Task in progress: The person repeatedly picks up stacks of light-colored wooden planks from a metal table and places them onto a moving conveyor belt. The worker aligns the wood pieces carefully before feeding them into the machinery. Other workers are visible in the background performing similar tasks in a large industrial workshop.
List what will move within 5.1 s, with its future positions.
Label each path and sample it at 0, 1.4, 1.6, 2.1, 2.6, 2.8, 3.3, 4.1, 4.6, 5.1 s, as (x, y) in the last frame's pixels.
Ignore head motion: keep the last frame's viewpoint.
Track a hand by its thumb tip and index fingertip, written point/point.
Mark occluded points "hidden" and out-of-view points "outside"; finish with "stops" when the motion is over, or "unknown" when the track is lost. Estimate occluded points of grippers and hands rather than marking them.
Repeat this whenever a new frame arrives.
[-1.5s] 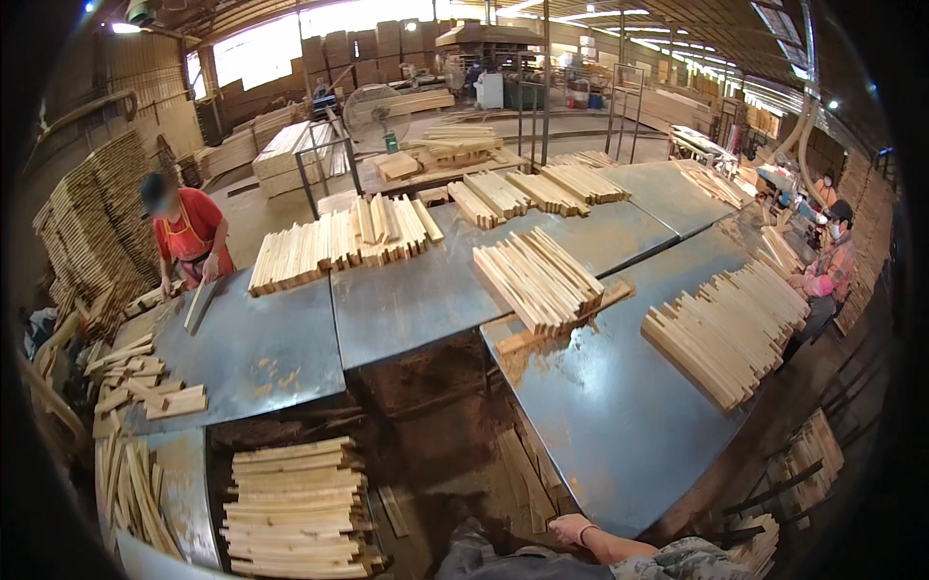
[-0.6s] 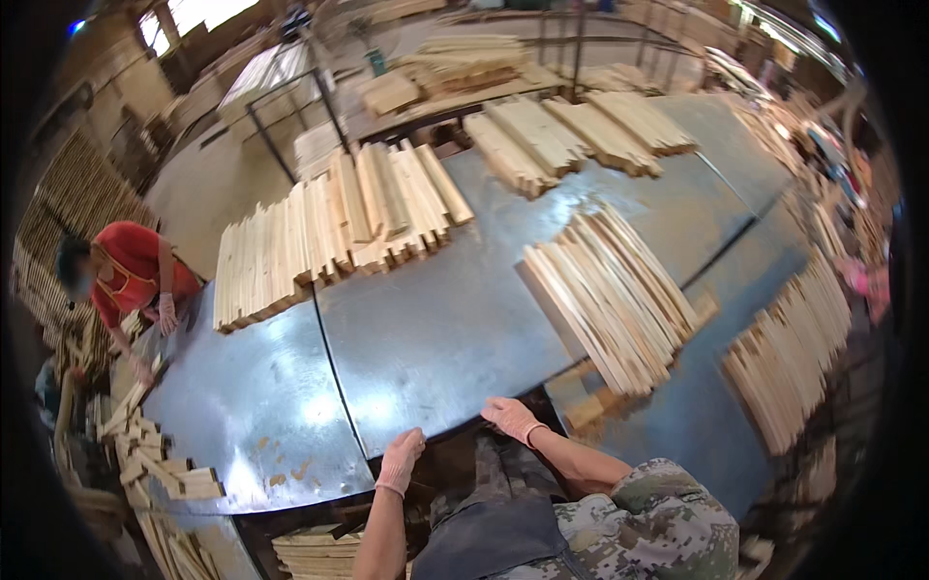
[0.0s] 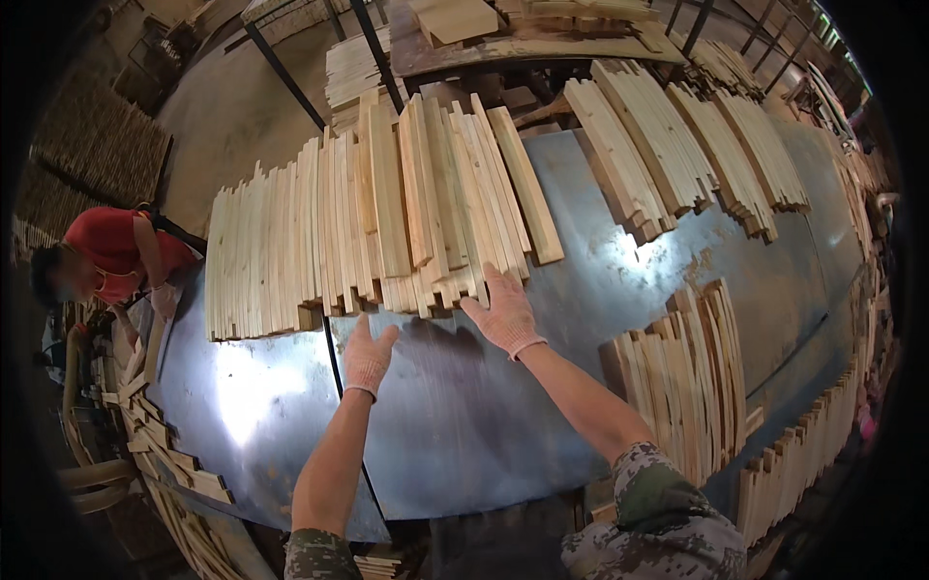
small bundle of wooden strips: (414, 186) (433, 281) (435, 284) (437, 279) (441, 278) (442, 278) (417, 292) (451, 343) (474, 420) (615, 446)
left hand: (394, 329)/(361, 316) (416, 337)/(418, 333) (416, 325)/(420, 329) (427, 360)/(427, 352) (415, 354)/(416, 351) (411, 345)/(392, 333) (407, 327)/(391, 312) (446, 386)/(456, 373) (490, 480)/(491, 454) (508, 514)/(509, 489)
right hand: (466, 304)/(490, 269) (471, 346)/(473, 330) (461, 344)/(463, 324) (463, 340)/(472, 319) (477, 348)/(492, 320) (470, 366)/(492, 332) (474, 341)/(484, 321) (454, 383)/(488, 355) (466, 454)/(506, 404) (596, 483)/(639, 449)

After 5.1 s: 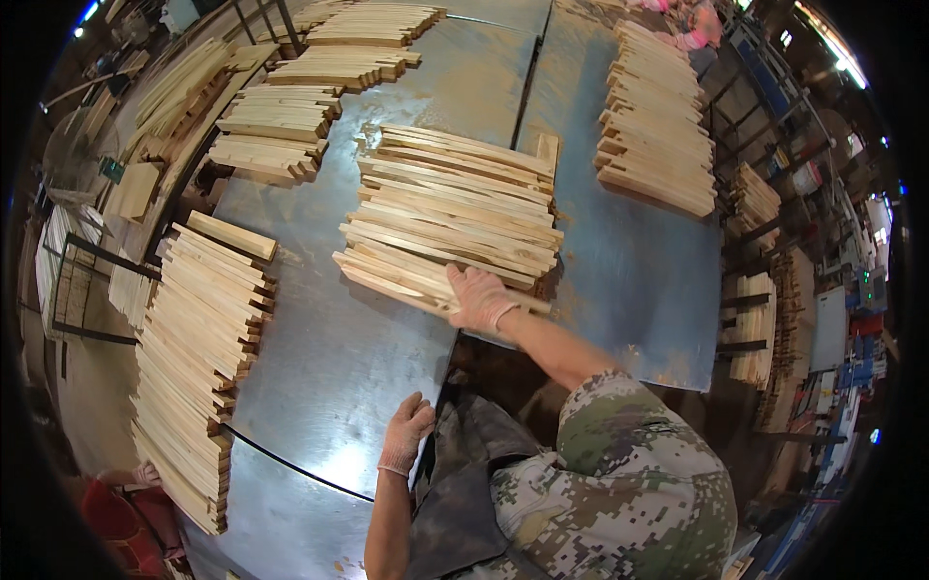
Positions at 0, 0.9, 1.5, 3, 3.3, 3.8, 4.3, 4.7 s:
small bundle of wooden strips: (433, 286) (446, 278) (441, 287) (438, 263) stops
left hand: (429, 409)/(422, 395) (429, 444)/(421, 435) (416, 438)/(410, 431) (430, 265)/(430, 269) (384, 285)/(388, 287) (244, 402)/(240, 414) (253, 396)/(252, 405) (254, 399)/(242, 397)
right hand: (457, 320)/(453, 267) (471, 313)/(483, 268) (535, 287)/(553, 282) (446, 310)/(438, 306) (417, 295)/(418, 301) (268, 249)/(275, 229) (248, 246)/(263, 230) (245, 251)/(264, 238)

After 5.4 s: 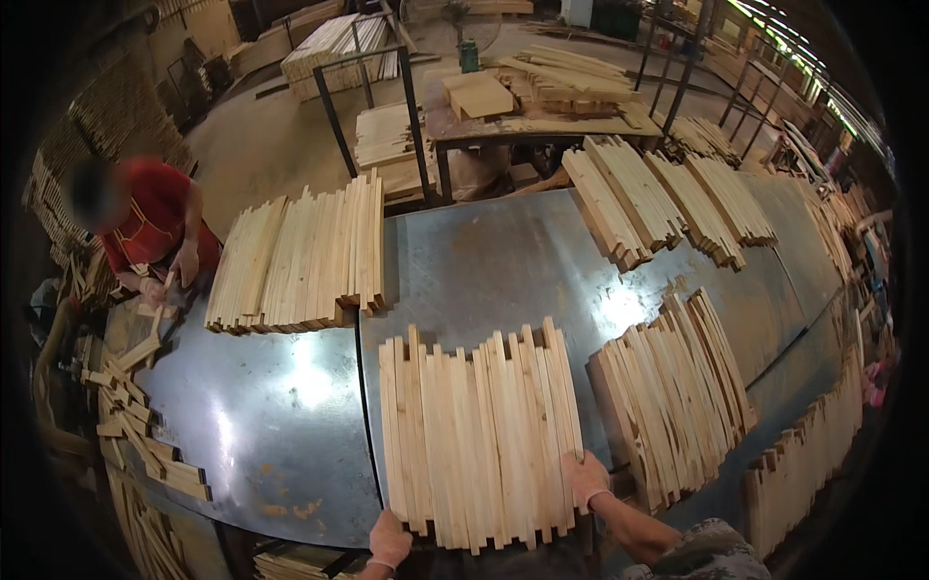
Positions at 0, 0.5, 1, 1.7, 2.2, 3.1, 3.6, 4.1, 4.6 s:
wide batch of wooden planks: (479, 439) (482, 469) (487, 488) (431, 554) outside hidden hidden hidden hidden
left hand: (406, 533)/(395, 519) (404, 480)/(385, 461) (411, 499)/(409, 487) outside/(360, 577) unknown
right hand: (571, 455)/(580, 458) (570, 474)/(572, 487) (571, 496)/(564, 495) (548, 528)/(533, 518) outside unknown

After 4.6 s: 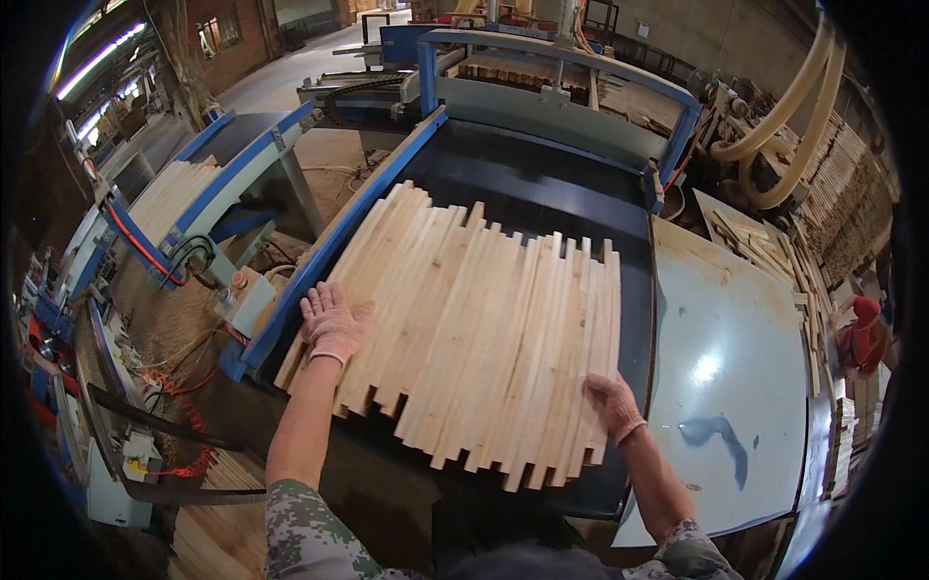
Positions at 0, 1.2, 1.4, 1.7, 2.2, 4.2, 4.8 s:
left hand: (369, 304)/(332, 283) (622, 569)/(618, 570) (577, 563)/(573, 563) (605, 568)/(600, 568) outside outside unknown
right hand: (591, 378)/(593, 363) outside outside outside outside unknown

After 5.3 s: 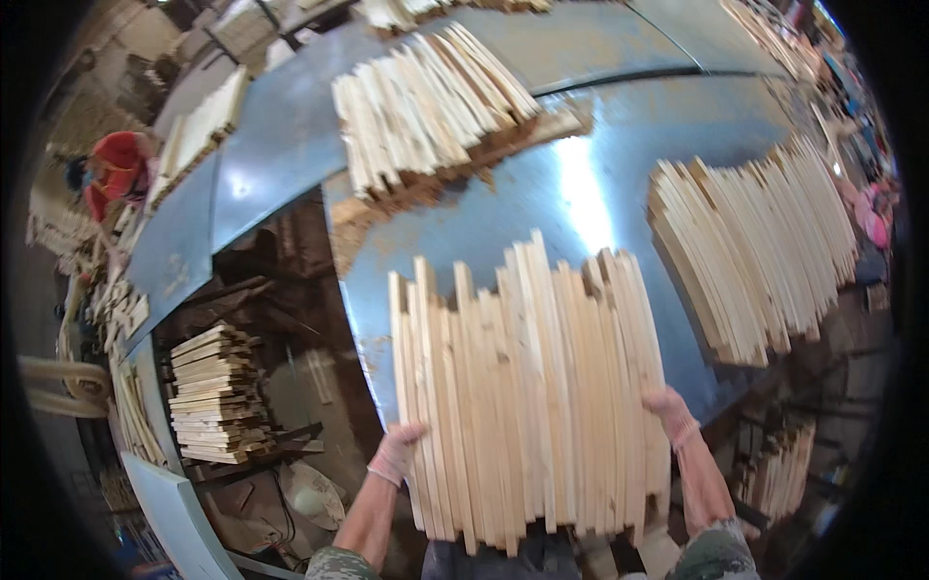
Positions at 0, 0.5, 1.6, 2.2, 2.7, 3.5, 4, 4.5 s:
wide batch of wooden planks: (525, 399) (406, 464) outside outside outside outside outside outside
left hand: (421, 428)/(432, 416) (320, 505)/(332, 488) outside outside outside outside stops
right hand: (646, 399)/(627, 381) (552, 453)/(541, 433) (204, 531)/(209, 526) (185, 542)/(185, 535) outside outside outside outside

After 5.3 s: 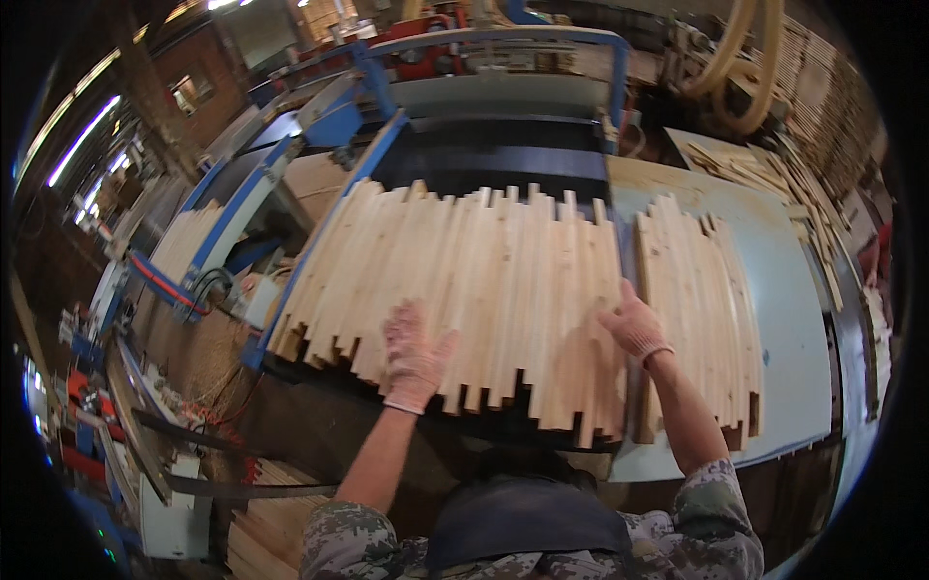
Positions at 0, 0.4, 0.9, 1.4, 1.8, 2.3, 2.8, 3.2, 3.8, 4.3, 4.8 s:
wide batch of wooden planks: (694, 319) (694, 319) (694, 319) (694, 319) (694, 319) (694, 319) (694, 319) (694, 319) (708, 328) (711, 332) (719, 329)
left hand: (456, 338)/(419, 301) (282, 304)/(246, 290) (281, 299)/(255, 283) (408, 464)/(408, 459) (397, 492)/(397, 489) (413, 433)/(428, 442) (504, 427)/(534, 434) (583, 413)/(594, 374) (650, 331)/(632, 292) stops
right hand: (608, 313)/(628, 284) (626, 314)/(641, 297) (638, 303)/(646, 287) (616, 333)/(633, 319) (609, 346)/(631, 326) (576, 358)/(596, 336) (582, 489)/(588, 475) (617, 472)/(614, 462) (627, 427)/(620, 413) (708, 464)/(700, 466) (702, 436)/(693, 443)

